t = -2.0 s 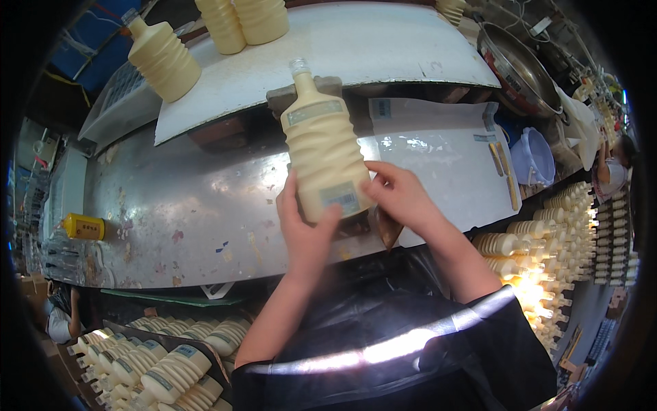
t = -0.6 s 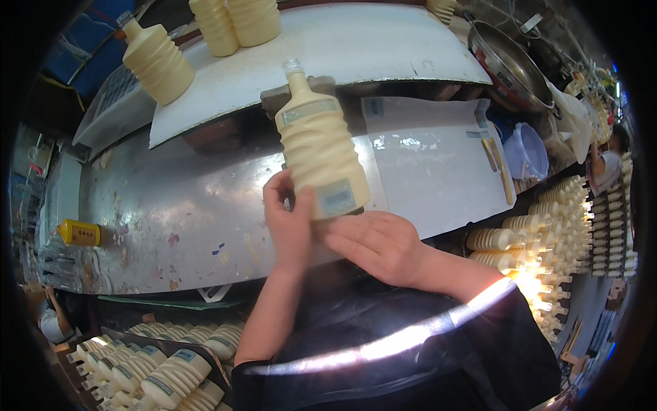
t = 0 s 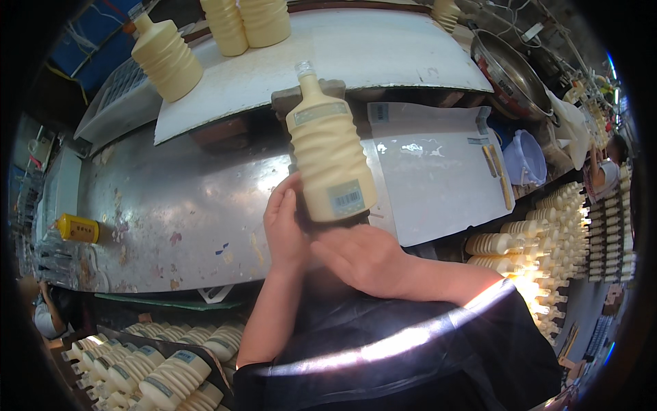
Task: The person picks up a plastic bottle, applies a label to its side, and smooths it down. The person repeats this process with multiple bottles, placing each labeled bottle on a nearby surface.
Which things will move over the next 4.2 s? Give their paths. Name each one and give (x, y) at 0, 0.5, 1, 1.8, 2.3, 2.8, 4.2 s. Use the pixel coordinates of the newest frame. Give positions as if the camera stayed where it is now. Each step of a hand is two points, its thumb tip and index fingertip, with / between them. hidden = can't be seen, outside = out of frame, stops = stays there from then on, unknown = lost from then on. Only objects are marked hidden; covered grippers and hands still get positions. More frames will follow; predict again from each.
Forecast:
cream ribbed bottle: (327, 154) (325, 152) (323, 152) (323, 160) (325, 203) outside hidden
brown flat scraper: hidden (369, 202) (381, 178) (339, 118) (379, 121) (286, 109) (273, 72)
left hand: (289, 191)/(298, 175) (324, 190)/(297, 173) (308, 182)/(285, 166) (276, 113)/(290, 112) (311, 182)/(291, 172) outside outside
right hand: (339, 252)/(321, 239) (372, 195)/(381, 177) (385, 170)/(391, 153) (357, 138)/(349, 123) (381, 105)/(373, 90) (282, 85)/(268, 78) (263, 47)/(255, 53)

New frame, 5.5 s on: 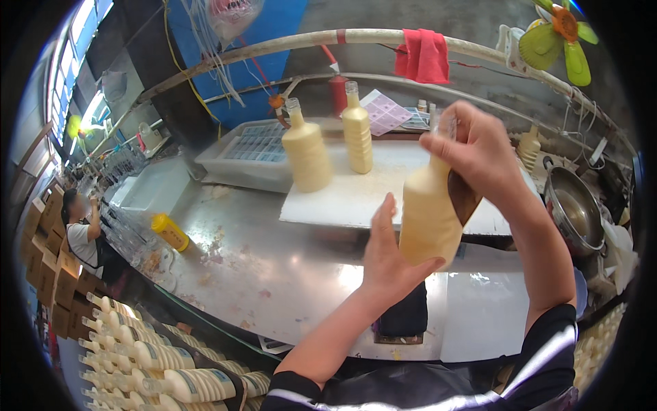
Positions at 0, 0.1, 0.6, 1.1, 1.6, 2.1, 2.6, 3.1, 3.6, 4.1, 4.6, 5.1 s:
cream ribbed bottle: (431, 211) (435, 248) (405, 279) (396, 280) (392, 278) (397, 277) (403, 276) (408, 280) stops
brown flat scraper: (463, 197) (461, 229) (435, 328) (457, 351) (511, 345) (488, 365) (493, 378) (500, 369) (441, 286) stops
narrow yellowish label strip: (538, 299) (538, 299) (538, 299) (538, 299) (536, 299) (505, 326) (497, 345) (506, 342) (416, 251) stops
left hand: (437, 257)/(388, 197) (450, 271)/(409, 215) (411, 285)/(390, 259) (392, 301)/(373, 257) (386, 299)/(371, 259) (392, 297)/(374, 258) (398, 296)/(376, 262) (410, 299)/(386, 269) (391, 256)/(389, 243) (389, 247)/(392, 244) (391, 248)/(391, 244) (396, 242)/(396, 221)
right hand: (422, 141)/(445, 139) (424, 174)/(441, 169) (419, 293)/(420, 273) (459, 320)/(459, 313) (531, 323)/(534, 317) (505, 338)/(503, 325) (504, 353)/(503, 360) (513, 338)/(515, 338) (431, 244)/(429, 251) stops

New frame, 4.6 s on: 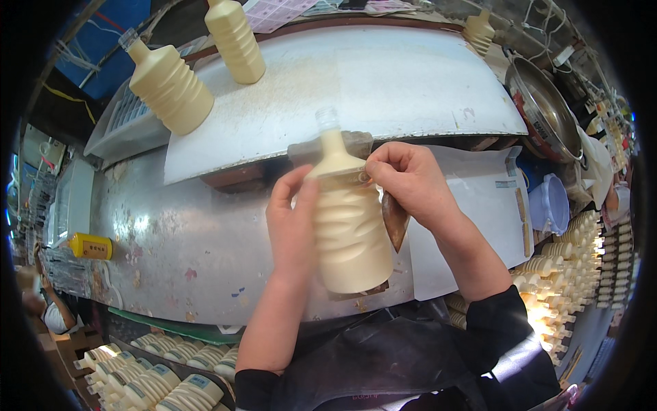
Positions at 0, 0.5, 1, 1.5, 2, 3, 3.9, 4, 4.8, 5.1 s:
brown flat scraper: (395, 222) (395, 224) (430, 217) (431, 221) (393, 216) (401, 219) (555, 133) (558, 131) (399, 212) (393, 215)
narrow yellowish label strip: (342, 180) (346, 178) (377, 170) (371, 168) (337, 175) (350, 173) (543, 116) (547, 116) (343, 175) (340, 178)
left hand: (309, 179)/(310, 171) (313, 171)/(305, 139) (349, 271)/(335, 241) (373, 282)/(382, 261) (313, 182)/(305, 174) (323, 187)/(310, 170) (339, 217)/(300, 175) (338, 218)/(296, 175) (303, 173)/(313, 164) (310, 174)/(321, 172)
right hand: (367, 163)/(367, 174) (372, 167)/(371, 171) (406, 157)/(403, 160) (388, 155)/(388, 158) (363, 163)/(364, 170) (377, 163)/(380, 169) (549, 122)/(553, 124) (551, 107)/(556, 111) (366, 164)/(370, 173) (364, 166)/(368, 168)

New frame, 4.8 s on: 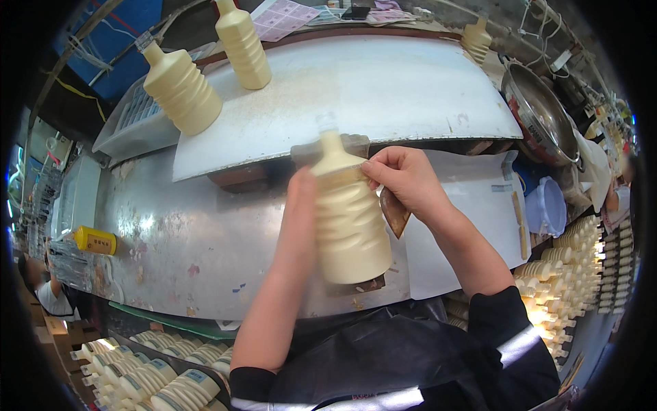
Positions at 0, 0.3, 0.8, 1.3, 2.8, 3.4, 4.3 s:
left hand: (304, 174)/(314, 167) (311, 175)/(321, 175) (304, 176)/(319, 173) (301, 176)/(317, 173) (325, 183)/(312, 169) (328, 179)/(313, 167) (327, 177)/(313, 168)
right hand: (363, 166)/(367, 175) (361, 168)/(366, 171) (353, 173)/(355, 165) stops

